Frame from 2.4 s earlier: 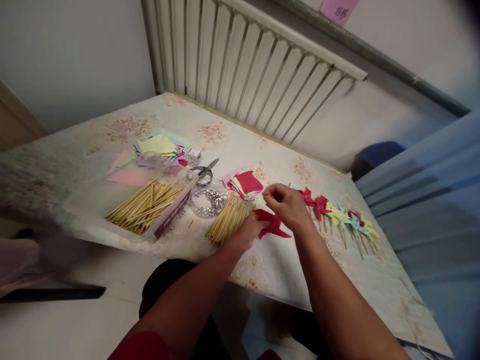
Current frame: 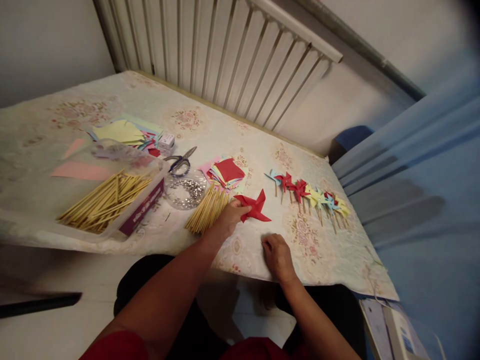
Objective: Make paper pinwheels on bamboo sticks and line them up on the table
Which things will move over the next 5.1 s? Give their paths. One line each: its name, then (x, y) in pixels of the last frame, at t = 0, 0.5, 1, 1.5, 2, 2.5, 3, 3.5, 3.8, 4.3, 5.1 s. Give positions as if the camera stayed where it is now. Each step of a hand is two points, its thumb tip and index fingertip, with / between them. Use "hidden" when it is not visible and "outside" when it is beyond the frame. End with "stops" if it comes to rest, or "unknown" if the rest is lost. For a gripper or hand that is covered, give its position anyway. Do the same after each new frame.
right hand: (266, 242)/(261, 245) (267, 241)/(261, 241) (268, 239)/(263, 241) (268, 239)/(266, 242) (274, 236)/(272, 238) (259, 211)/(257, 213) (256, 210)/(254, 212) stops

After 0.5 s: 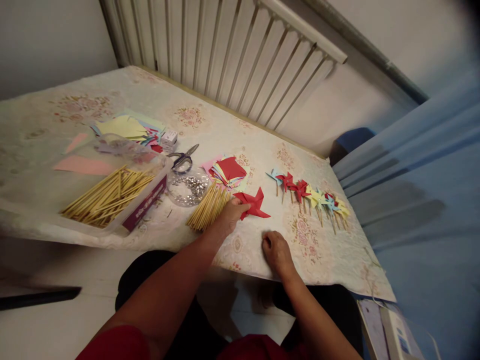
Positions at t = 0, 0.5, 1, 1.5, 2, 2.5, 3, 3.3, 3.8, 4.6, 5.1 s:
right hand: (267, 240)/(262, 240) (269, 238)/(264, 240) (269, 237)/(266, 241) (275, 234)/(273, 237) (261, 210)/(258, 212) (257, 209)/(256, 211) (257, 210)/(255, 212) (257, 210)/(255, 212) (257, 210)/(256, 213) (257, 210)/(255, 214) (254, 209)/(262, 203)

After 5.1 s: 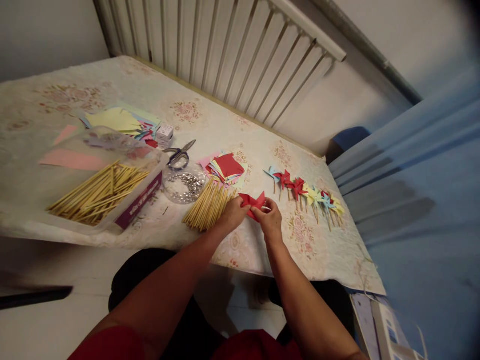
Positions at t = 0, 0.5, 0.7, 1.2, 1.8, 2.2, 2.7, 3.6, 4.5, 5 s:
red paper pinwheel: (253, 204) (254, 206) (254, 205) (255, 208) (258, 213) (261, 218) (267, 229) (298, 248) stops
bamboo stick: hidden hidden hidden hidden hidden hidden hidden (230, 214) (237, 215) (245, 225)
left hand: (249, 206)/(247, 209) (250, 207)/(251, 206) (252, 208)/(252, 206) (253, 212)/(255, 211) (258, 215)/(259, 212) (259, 219)/(259, 221) (262, 230)/(260, 231) (234, 238)/(236, 234) (231, 232)/(230, 228) (231, 233)/(230, 229)
right hand: (252, 207)/(259, 201) (252, 208)/(253, 206) (252, 209)/(254, 207) (253, 210)/(255, 208) (257, 215)/(257, 212) (257, 219)/(259, 217) (264, 229)/(266, 228) (300, 250)/(300, 244) stops

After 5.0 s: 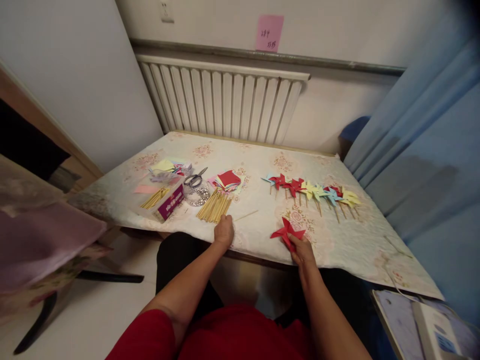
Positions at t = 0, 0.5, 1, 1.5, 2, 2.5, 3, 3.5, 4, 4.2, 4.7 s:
bamboo stick: (240, 218) (242, 222) (244, 220) (245, 219) (244, 223) (246, 226) (247, 230) stops
left hand: (228, 223)/(230, 222) (231, 224)/(233, 224) (238, 224)/(238, 223) (243, 219)/(247, 220) (246, 224)/(248, 222) (249, 222)/(248, 225) (253, 224)/(249, 228) stops

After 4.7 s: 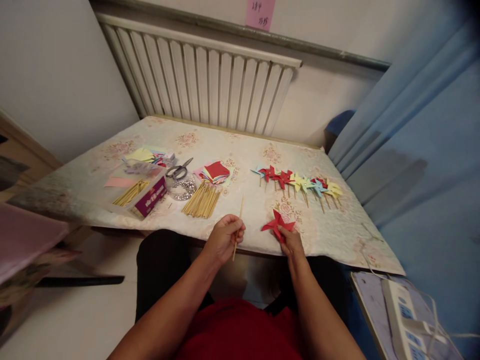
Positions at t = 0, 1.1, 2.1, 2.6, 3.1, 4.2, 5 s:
bamboo stick: (238, 229) (233, 216) (236, 223) (244, 239) (236, 240) stops
left hand: (245, 222)/(239, 224) (237, 213)/(236, 212) (240, 227)/(240, 229) (247, 243)/(249, 244) (245, 228)/(246, 221) (244, 224)/(246, 218) (244, 224)/(246, 217)

